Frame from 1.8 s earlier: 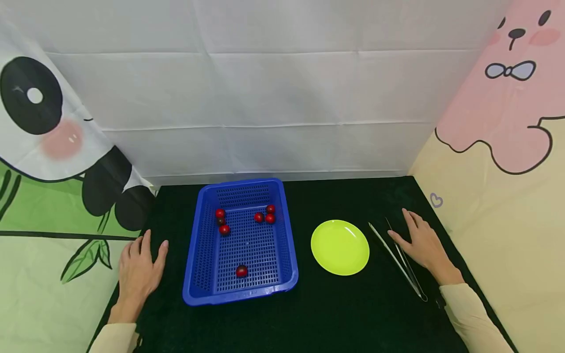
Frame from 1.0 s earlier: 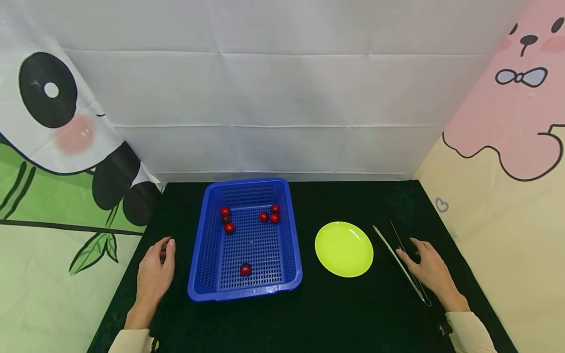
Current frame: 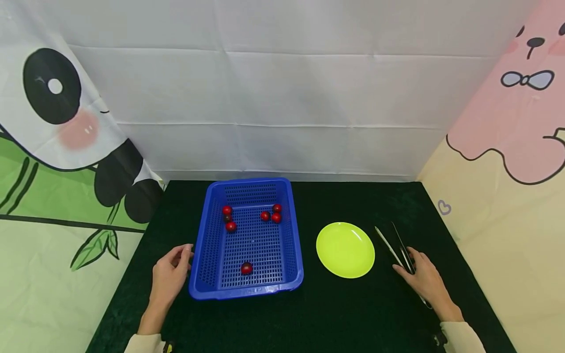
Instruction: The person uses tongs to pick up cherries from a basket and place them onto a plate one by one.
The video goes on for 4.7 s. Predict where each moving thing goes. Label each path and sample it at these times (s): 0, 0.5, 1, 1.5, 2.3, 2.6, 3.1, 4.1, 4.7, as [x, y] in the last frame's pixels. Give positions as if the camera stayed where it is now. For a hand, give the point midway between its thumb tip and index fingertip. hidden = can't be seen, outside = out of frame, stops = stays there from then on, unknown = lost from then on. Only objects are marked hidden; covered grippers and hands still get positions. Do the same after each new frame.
metal tongs: [406, 264] [406, 264] [407, 260] [400, 244] [385, 226] [377, 221] [361, 211] [330, 198] [317, 200]
right hand: [391, 257] [392, 259] [393, 251] [388, 242] [372, 225] [365, 219] [351, 211] [321, 199] [308, 201]

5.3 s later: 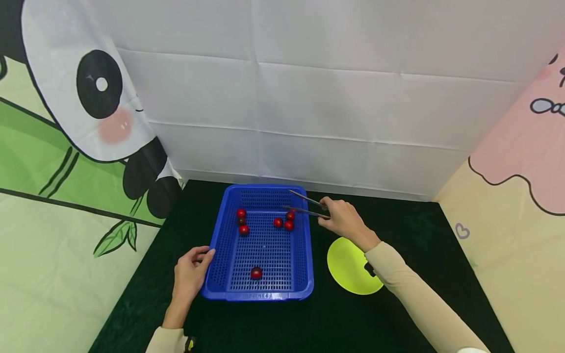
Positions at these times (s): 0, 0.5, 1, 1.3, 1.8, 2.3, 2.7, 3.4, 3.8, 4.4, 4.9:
metal tongs: [319, 210] [310, 211] [305, 216] [303, 218] [301, 219] [300, 221] [300, 221] [303, 218] [307, 218] [318, 221] [329, 225]
red cherry: [278, 224] [278, 224] [278, 224] [278, 224] [278, 224] [278, 223] [277, 223] [277, 215] [279, 212] [288, 210] [299, 211]
right hand: [312, 211] [301, 213] [296, 218] [292, 219] [290, 222] [288, 224] [289, 224] [294, 218] [299, 219] [312, 222] [323, 228]

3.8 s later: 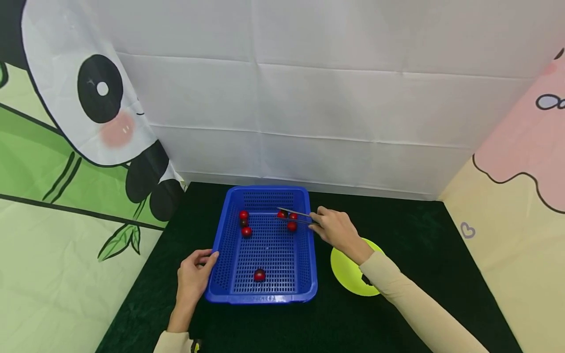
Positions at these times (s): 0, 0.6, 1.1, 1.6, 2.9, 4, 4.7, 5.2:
metal tongs: [310, 220] [321, 222] [332, 227] [344, 232] [375, 261] [376, 267] [375, 267] [377, 261]
red cherry: [282, 214] [291, 212] [302, 212] [313, 214] [348, 240] [350, 251] stops
right hand: [302, 220] [314, 223] [326, 229] [339, 236] [369, 266] [371, 272] [372, 273] [373, 267]

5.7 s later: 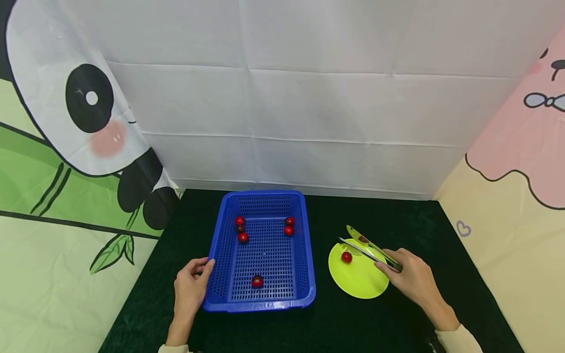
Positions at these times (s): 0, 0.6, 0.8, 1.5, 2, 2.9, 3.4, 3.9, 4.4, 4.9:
metal tongs: [374, 253] [365, 240] [358, 238] [336, 234] [316, 238] [294, 255] [288, 262] [284, 270] stops
right hand: [370, 259] [359, 244] [355, 243] [330, 239] [312, 242] [285, 256] [278, 263] [274, 271] stops

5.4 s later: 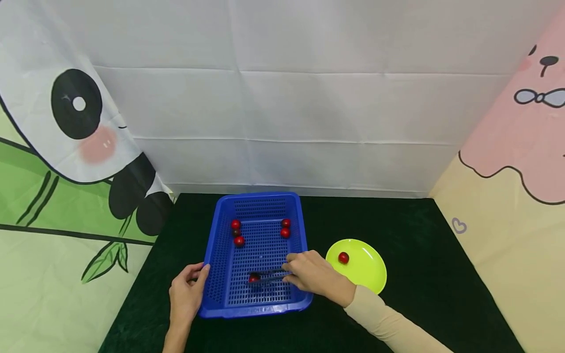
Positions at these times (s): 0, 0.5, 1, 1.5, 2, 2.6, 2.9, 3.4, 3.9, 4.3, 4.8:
metal tongs: [283, 275] [288, 266] [298, 257] [308, 252] [325, 247] [346, 250] [356, 254] [365, 265] [369, 276] [371, 278] [372, 280]
dark red cherry: [254, 277] [255, 266] [264, 254] [274, 245] [292, 236] [312, 234] [322, 237] [332, 247] [339, 260] [342, 265] [344, 269]
right hand: [275, 275] [281, 267] [291, 259] [305, 255] [323, 252] [343, 254] [353, 260] [362, 271] [367, 281] stops

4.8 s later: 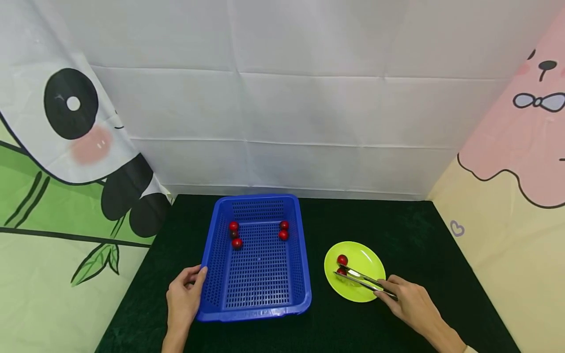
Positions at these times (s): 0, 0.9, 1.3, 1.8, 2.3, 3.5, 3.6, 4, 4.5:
metal tongs: [371, 283] [371, 284] [374, 283] [377, 272] [372, 263] [359, 236] [358, 235] [349, 230] [337, 226]
right hand: [367, 288] [368, 288] [372, 287] [375, 277] [370, 267] [360, 242] [359, 240] [349, 235] [335, 230]

